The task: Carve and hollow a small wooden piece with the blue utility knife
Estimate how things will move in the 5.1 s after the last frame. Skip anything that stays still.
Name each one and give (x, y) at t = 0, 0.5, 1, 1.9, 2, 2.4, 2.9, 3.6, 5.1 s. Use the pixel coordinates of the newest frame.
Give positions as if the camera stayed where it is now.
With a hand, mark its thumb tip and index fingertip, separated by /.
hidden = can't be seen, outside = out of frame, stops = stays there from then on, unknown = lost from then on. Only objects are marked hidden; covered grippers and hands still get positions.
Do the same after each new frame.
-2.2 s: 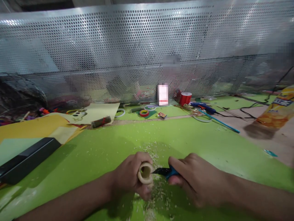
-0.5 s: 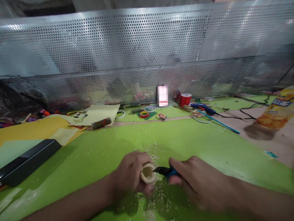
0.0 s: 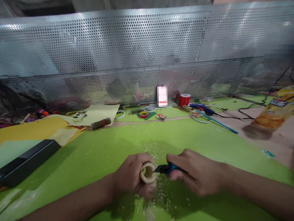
small hollow wooden tube: (148, 173) (148, 171) (149, 172) (149, 176) (149, 175) (149, 174) (146, 179) (150, 175) (150, 174)
blue utility knife: (172, 169) (176, 169) (176, 171) (176, 174) (176, 174) (176, 174) (171, 177) (175, 174) (177, 174)
left hand: (157, 183)/(155, 165) (155, 178)/(153, 163) (155, 178)/(155, 164) (160, 189)/(154, 165) (160, 191)/(154, 166) (158, 186)/(154, 165) (157, 193)/(152, 168) (161, 189)/(155, 166) (159, 186)/(154, 163)
right hand: (170, 175)/(175, 174) (171, 173)/(179, 174) (170, 175)/(179, 176) (170, 179)/(179, 180) (170, 179)/(179, 179) (169, 181)/(179, 179) (168, 184)/(176, 183) (171, 179)/(179, 178) (170, 179)/(179, 178)

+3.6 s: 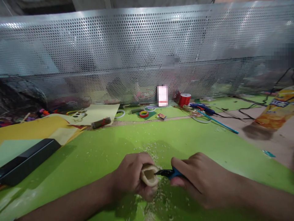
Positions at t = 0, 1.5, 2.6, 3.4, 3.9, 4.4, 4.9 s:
small hollow wooden tube: (149, 175) (150, 173) (150, 176) (152, 181) (154, 185) (154, 188) (157, 185)
blue utility knife: (175, 174) (177, 174) (174, 175) (181, 180) (178, 181) (176, 184) (180, 180)
left hand: (161, 188)/(155, 166) (158, 186)/(154, 163) (159, 188)/(155, 165) (162, 188)/(157, 173) (164, 197)/(163, 173) (164, 205)/(163, 171) (164, 187)/(165, 170)
right hand: (171, 179)/(179, 179) (170, 179)/(179, 178) (167, 181)/(176, 180) (189, 185)/(179, 179) (186, 183)/(176, 180) (184, 177)/(174, 176) (190, 182)/(182, 180)

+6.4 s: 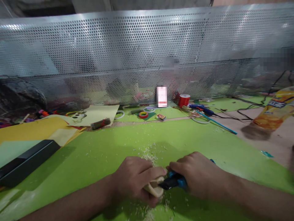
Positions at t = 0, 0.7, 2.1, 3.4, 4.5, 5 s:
small hollow wooden tube: (155, 187) (154, 185) (153, 187) (152, 181) (152, 175) (154, 183)
blue utility knife: (178, 180) (181, 181) (177, 182) (178, 177) (179, 173) (179, 178)
left hand: (164, 198)/(163, 173) (165, 197)/(161, 174) (162, 203)/(159, 176) (162, 188)/(156, 172) (163, 186)/(157, 167) (165, 205)/(158, 173)
right hand: (184, 178)/(175, 178) (189, 184)/(181, 183) (173, 195)/(178, 186) (174, 190)/(180, 182) (176, 181)/(182, 177) (176, 191)/(181, 184)

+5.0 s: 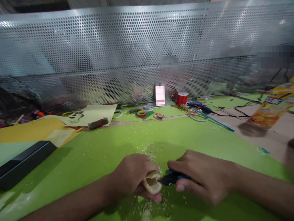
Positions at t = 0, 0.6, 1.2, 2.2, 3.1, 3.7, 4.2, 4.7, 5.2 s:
left hand: (163, 204)/(156, 172) (166, 200)/(157, 174) (164, 189)/(157, 168) (161, 206)/(156, 174) (163, 204)/(155, 175) (164, 200)/(154, 172) (162, 205)/(155, 173) (165, 208)/(155, 177) (164, 201)/(155, 171)
right hand: (174, 190)/(179, 183) (170, 190)/(175, 183) (168, 180)/(175, 177) (177, 187)/(179, 179) (185, 184)/(176, 179) (182, 180)/(174, 176) (182, 181)/(172, 176) (179, 177)/(171, 174) (179, 178)/(171, 172)

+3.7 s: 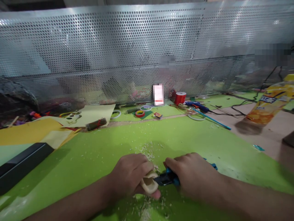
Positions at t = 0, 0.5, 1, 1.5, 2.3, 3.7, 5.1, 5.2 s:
small hollow wooden tube: (149, 183) (149, 184) (151, 184) (150, 180) (149, 178) (157, 198) (151, 184) (150, 186)
blue utility knife: (173, 176) (173, 176) (171, 176) (172, 174) (175, 174) (169, 191) (172, 177) (170, 179)
left hand: (162, 200)/(153, 172) (160, 204)/(153, 173) (163, 207)/(153, 177) (162, 201)/(153, 171) (157, 202)/(151, 170) (163, 191)/(156, 182) (164, 201)/(154, 176) (164, 203)/(154, 176)
right hand: (180, 179)/(172, 175) (180, 180)/(170, 176) (177, 176)/(169, 173) (177, 177)/(170, 172) (179, 178)/(170, 172) (173, 197)/(175, 190) (180, 183)/(173, 179) (177, 184)/(170, 179)

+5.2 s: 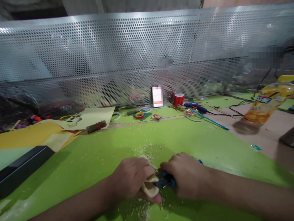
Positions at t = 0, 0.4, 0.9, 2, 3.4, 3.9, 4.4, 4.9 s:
small hollow wooden tube: (150, 187) (152, 188) (151, 189) (149, 182) (148, 180) (148, 187) (147, 191) (146, 185)
blue utility knife: (170, 179) (173, 179) (174, 180) (173, 175) (173, 175) (171, 179) (169, 186) (168, 181)
left hand: (163, 203)/(154, 176) (163, 208)/(155, 178) (163, 209)/(155, 178) (161, 201)/(153, 172) (160, 200)/(153, 171) (161, 208)/(153, 176) (162, 207)/(152, 181) (159, 209)/(153, 173)
right hand: (177, 184)/(170, 180) (183, 187)/(175, 183) (182, 188)/(174, 185) (181, 182)/(174, 179) (181, 181)/(172, 175) (179, 186)/(172, 183) (175, 190)/(169, 185) (171, 186)/(164, 179)

